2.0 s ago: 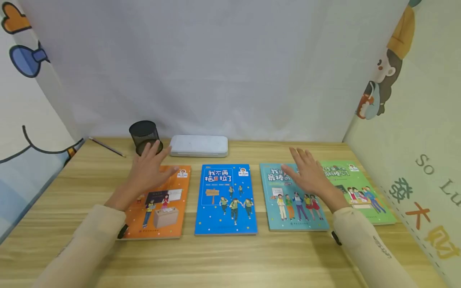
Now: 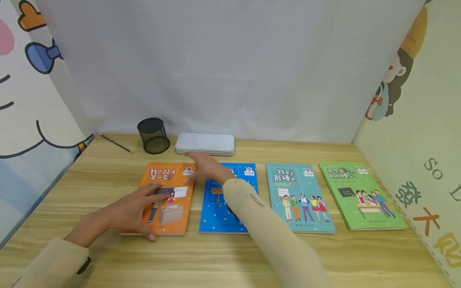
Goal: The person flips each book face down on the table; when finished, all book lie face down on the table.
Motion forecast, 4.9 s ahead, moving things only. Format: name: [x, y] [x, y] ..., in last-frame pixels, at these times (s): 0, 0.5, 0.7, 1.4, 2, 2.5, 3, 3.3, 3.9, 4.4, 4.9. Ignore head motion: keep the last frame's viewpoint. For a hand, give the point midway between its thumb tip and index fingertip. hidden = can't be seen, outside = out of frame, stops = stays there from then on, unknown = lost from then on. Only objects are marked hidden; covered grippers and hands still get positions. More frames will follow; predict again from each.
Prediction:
orange book: [162, 198] [162, 198] [162, 198] [162, 198] [161, 195] [161, 195] [164, 189] [166, 185] [171, 176] [174, 170] [178, 170]
left hand: [166, 211] [167, 211] [167, 211] [167, 210] [167, 211] [166, 210] [167, 204] [169, 201] [176, 196] [187, 195] [189, 194]
right hand: [185, 164] [182, 165] [183, 166] [183, 164] [183, 160] [185, 163] [187, 156] [190, 151] [196, 145] [201, 142] [204, 143]

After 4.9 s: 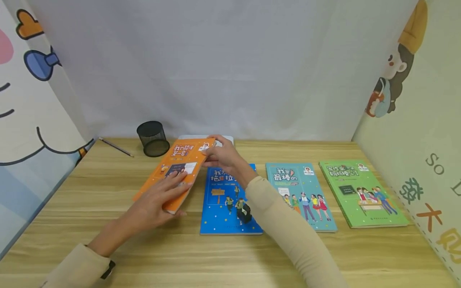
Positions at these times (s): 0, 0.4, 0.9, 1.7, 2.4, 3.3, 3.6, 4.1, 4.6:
orange book: [177, 172] [179, 168] [180, 164] [181, 157] [178, 155] stops
left hand: [189, 195] [186, 189] [181, 183] [171, 171] [160, 158] [153, 152] stops
right hand: [204, 144] [205, 143] [206, 143] [204, 137] [205, 132] [207, 134] stops

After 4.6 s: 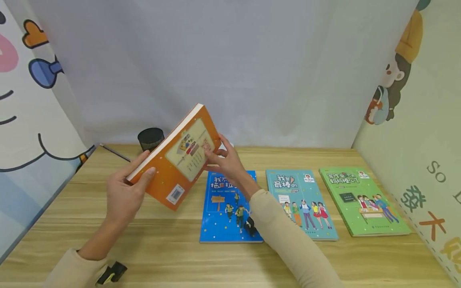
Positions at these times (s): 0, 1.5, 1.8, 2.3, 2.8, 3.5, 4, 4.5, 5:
orange book: [179, 158] [167, 185] [165, 194] [159, 201] stops
left hand: [154, 159] [151, 191] [147, 197] [143, 203] [142, 206] [141, 208] [150, 203] [194, 208] [213, 226]
right hand: [209, 142] [201, 157] [198, 163] [191, 171] [190, 176] [193, 173] [209, 163] [229, 161] [241, 163]

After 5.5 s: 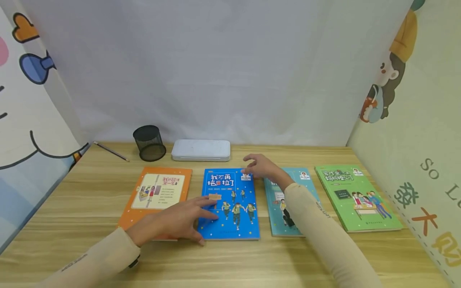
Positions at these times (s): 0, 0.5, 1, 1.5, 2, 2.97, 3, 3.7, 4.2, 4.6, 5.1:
bright blue book: [228, 202] [228, 202] [229, 201] [229, 201] [230, 200] [231, 191] [231, 191] [229, 186] [230, 178] [232, 173] [234, 170]
left hand: [212, 226] [212, 226] [212, 225] [212, 226] [212, 226] [228, 212] [230, 211] [248, 214] [239, 201] [236, 191] [230, 182]
right hand: [239, 164] [240, 164] [237, 165] [237, 167] [238, 167] [246, 157] [246, 157] [249, 153] [251, 151] [252, 150] [252, 147]

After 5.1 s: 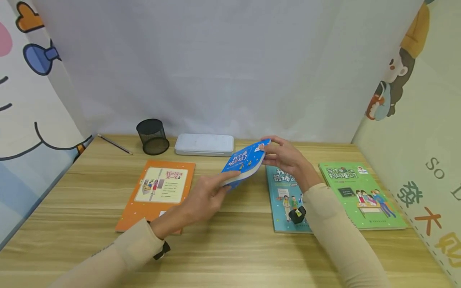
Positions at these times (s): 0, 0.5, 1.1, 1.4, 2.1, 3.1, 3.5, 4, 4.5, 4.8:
bright blue book: [237, 166] [235, 166] [234, 160] [236, 155] [235, 151] [236, 161] [236, 164] [233, 171] [232, 179] [231, 187]
left hand: [233, 178] [222, 166] [214, 155] [211, 151] [208, 146] [217, 163] [215, 168] [210, 173] [211, 184] [211, 196]
right hand: [256, 143] [257, 133] [255, 138] [252, 141] [254, 139] [256, 143] [256, 145] [255, 150] [254, 152] [251, 156]

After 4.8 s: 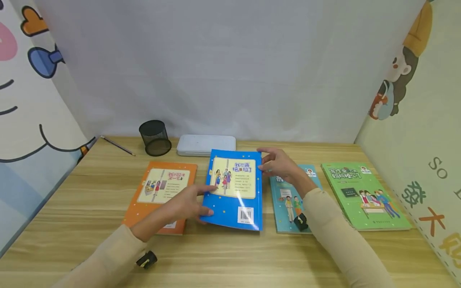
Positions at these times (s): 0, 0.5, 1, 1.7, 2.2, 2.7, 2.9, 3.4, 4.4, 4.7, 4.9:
bright blue book: [233, 188] [231, 195] stops
left hand: [213, 197] [213, 204] [212, 206] [211, 202] [225, 187] [250, 194] [260, 195] [278, 209] [279, 215] [280, 216] unknown
right hand: [253, 157] [249, 163] [249, 167] [249, 166] [267, 159] [288, 159] [292, 160] [296, 162] [296, 164] stops

